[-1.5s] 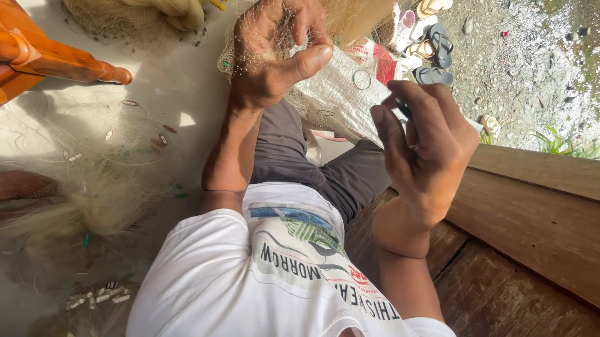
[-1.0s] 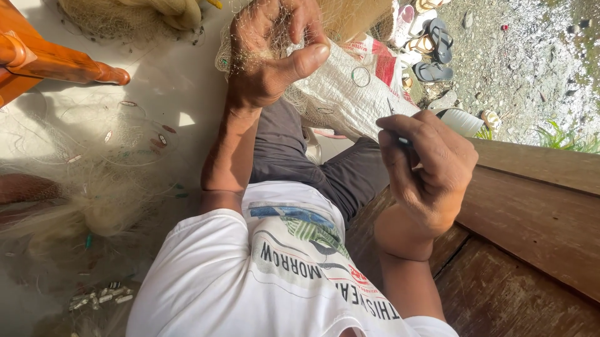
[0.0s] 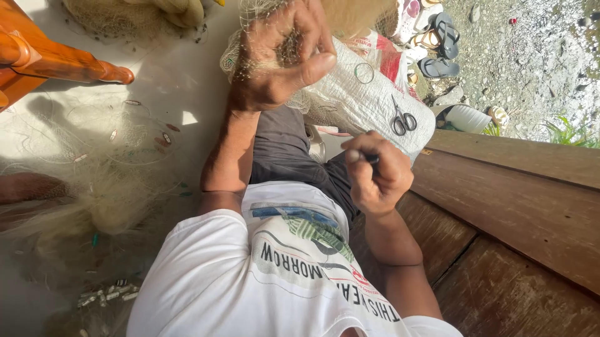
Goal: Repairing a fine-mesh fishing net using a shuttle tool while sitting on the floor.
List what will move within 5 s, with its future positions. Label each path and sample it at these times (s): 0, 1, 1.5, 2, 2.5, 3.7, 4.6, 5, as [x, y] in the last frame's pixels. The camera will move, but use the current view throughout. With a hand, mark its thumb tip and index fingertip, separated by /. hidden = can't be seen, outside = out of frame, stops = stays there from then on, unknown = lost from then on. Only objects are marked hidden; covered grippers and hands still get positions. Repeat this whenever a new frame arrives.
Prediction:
fine-mesh fishing net: [265, 45] [269, 46] [274, 53] [266, 49] [273, 53] [244, 48] [264, 47] [259, 49]
dark netting shuttle: [370, 157] [377, 144] [415, 112] [403, 67] [378, 45] [362, 29] [357, 55] [355, 42]
left hand: [327, 62]/[306, 60] [322, 59]/[295, 49] [335, 53]/[306, 55] [326, 55]/[305, 37] [336, 62]/[321, 51] [336, 50]/[331, 23] [323, 55]/[325, 42] [322, 57]/[326, 45]
right hand: [356, 155]/[346, 149] [359, 142]/[354, 131] [410, 125]/[425, 93] [404, 85]/[407, 55] [384, 49]/[384, 51] [335, 57]/[328, 40] [353, 79]/[357, 47] [353, 54]/[355, 36]

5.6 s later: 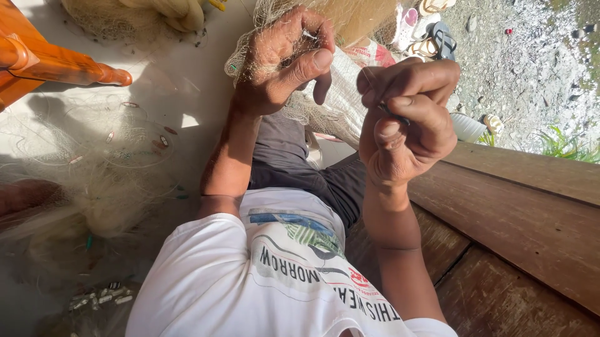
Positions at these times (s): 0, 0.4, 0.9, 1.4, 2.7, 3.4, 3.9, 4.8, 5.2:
fine-mesh fishing net: [261, 54] [267, 51] [277, 55] [281, 58] [274, 40] [271, 38] [263, 41] [262, 42] [260, 50]
dark netting shuttle: [394, 112] [499, 157] [393, 121] [402, 153] [351, 153] [354, 156] [376, 136] [311, 86] [311, 86]
left hand: [328, 60]/[329, 49] [328, 56]/[330, 46] [330, 80]/[326, 68] [337, 83]/[330, 73] [336, 44]/[337, 40] [328, 29]/[331, 32] [303, 24]/[309, 36] [314, 49]/[305, 44] [314, 62]/[304, 57]
right hand: [389, 124]/[391, 105] [491, 166]/[510, 155] [371, 118]/[381, 107] [379, 151]/[384, 139] [339, 151]/[335, 139] [339, 151]/[332, 145] [373, 151]/[373, 110] [406, 126]/[412, 118] [398, 138]/[408, 130]

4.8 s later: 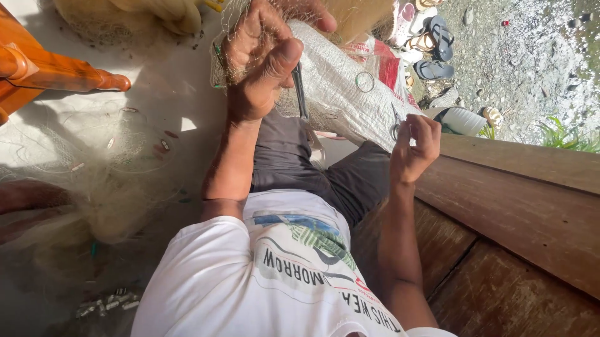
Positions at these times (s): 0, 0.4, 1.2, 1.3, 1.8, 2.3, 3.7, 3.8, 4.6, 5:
fine-mesh fishing net: [248, 49] [247, 57] [253, 50] stops
small black-handled scissors: [397, 124] [400, 124] [421, 116] [422, 109] [378, 68] [382, 67] [392, 66] [388, 66] [381, 58] [380, 56]
left hand: [300, 52]/[292, 48] [300, 66]/[291, 61] [300, 66]/[286, 62] [299, 68]/[290, 61] [301, 69]/[287, 63] [308, 69]/[295, 64] [299, 69]/[290, 64] [300, 69]/[292, 64] [304, 78]/[295, 63] [305, 79]/[297, 62]
right hand: [404, 123]/[409, 115] [398, 136]/[407, 127] [412, 129]/[430, 108] [401, 118]/[428, 93] [349, 71]/[369, 47] [350, 72]/[367, 48] [354, 79]/[372, 57] [351, 78]/[369, 56] [349, 77]/[368, 53] [355, 71]/[371, 52]

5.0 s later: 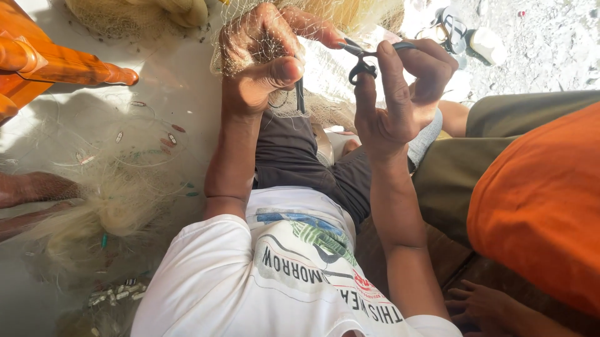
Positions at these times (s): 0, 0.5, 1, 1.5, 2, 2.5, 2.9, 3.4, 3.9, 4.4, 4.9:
fine-mesh fishing net: [253, 49] [253, 49] [253, 53] [260, 54] [254, 26] [234, 13] [255, 3] [242, 11] [262, 25] [234, 25] [271, 29]
dark netting shuttle: [300, 94] [300, 94] [301, 96] [307, 98] [297, 70] [286, 55] [292, 41] [271, 47] [305, 57] [297, 51] [316, 47]
small black-handled scissors: [365, 58] [364, 60] [362, 63] [371, 66] [369, 96] [387, 122] [435, 126] [421, 101] [404, 106] [388, 111] [421, 125]
left hand: [303, 77]/[295, 59] [302, 75]/[293, 61] [307, 79]/[297, 65] [308, 81]/[299, 66] [283, 31]/[284, 25] [276, 9]/[270, 11] outside [249, 10]/outside [298, 16]/[287, 19] [286, 19]/[277, 13] [319, 40]/[305, 30]
right hand: [359, 66]/[375, 47] [362, 67]/[373, 49] [356, 74]/[372, 50] [366, 76]/[379, 53] [362, 103]/[370, 85] [378, 122]/[394, 104] [424, 137]/[438, 121] [418, 110]/[421, 101] [412, 101]/[432, 84] [382, 122]/[386, 107] [298, 67]/[320, 29]

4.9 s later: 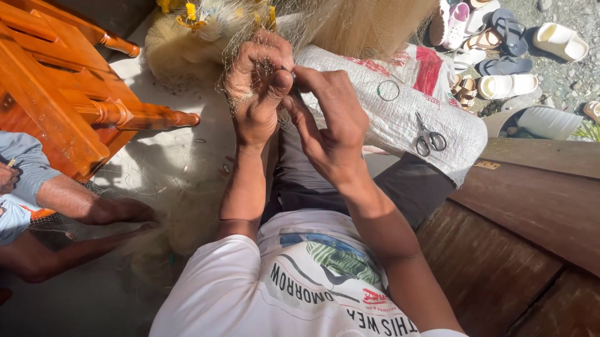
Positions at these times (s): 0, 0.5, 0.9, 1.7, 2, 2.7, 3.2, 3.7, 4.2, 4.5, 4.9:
fine-mesh fishing net: [253, 75] [258, 78] [255, 81] [253, 76] [249, 79] [249, 91] [240, 98] [238, 99] [241, 100] [238, 100] [245, 95]
dark netting shuttle: [295, 82] [360, 67] [351, 66] [342, 66] [337, 74] [388, 93] [334, 49] [329, 68] [345, 66] [335, 70] [322, 80]
left hand: [292, 78]/[285, 70] [304, 76]/[285, 71] [293, 78]/[279, 73] [303, 75]/[275, 63] [298, 73]/[265, 76] [308, 84]/[261, 82] [311, 91]/[261, 84] [307, 89]/[261, 85] [306, 85]/[263, 83] [303, 85]/[261, 89] [316, 81]/[300, 78]
right hand: [285, 100]/[293, 69] [329, 77]/[328, 55] [323, 68]/[321, 63] [318, 73]/[317, 69] [311, 73]/[311, 77] [417, 88]/[380, 85] [341, 54]/[332, 37] [322, 64]/[313, 41] [308, 74]/[309, 55] [302, 72]/[298, 57] [290, 85]/[290, 66]

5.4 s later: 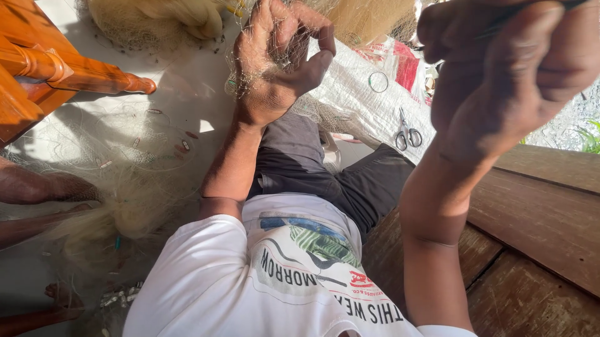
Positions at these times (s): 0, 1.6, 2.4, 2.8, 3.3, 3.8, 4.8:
fine-mesh fishing net: [267, 62] [263, 66] [259, 71] [262, 66] [271, 69] [265, 69] [264, 71]
dark netting shuttle: [511, 17] hidden [339, 62] [350, 63] [323, 157] [369, 110] [342, 71]
left hand: [328, 57]/[301, 39] [321, 69]/[284, 48] [321, 72]/[281, 52] [332, 83]/[288, 49] [334, 71]/[293, 47] [331, 67]/[292, 47] [334, 61]/[290, 44]
right hand: [545, 12]/outside outside [337, 66]/[334, 48] [358, 72]/[362, 39] [313, 185]/[310, 195] [380, 107]/[375, 92] [349, 79]/[344, 61]

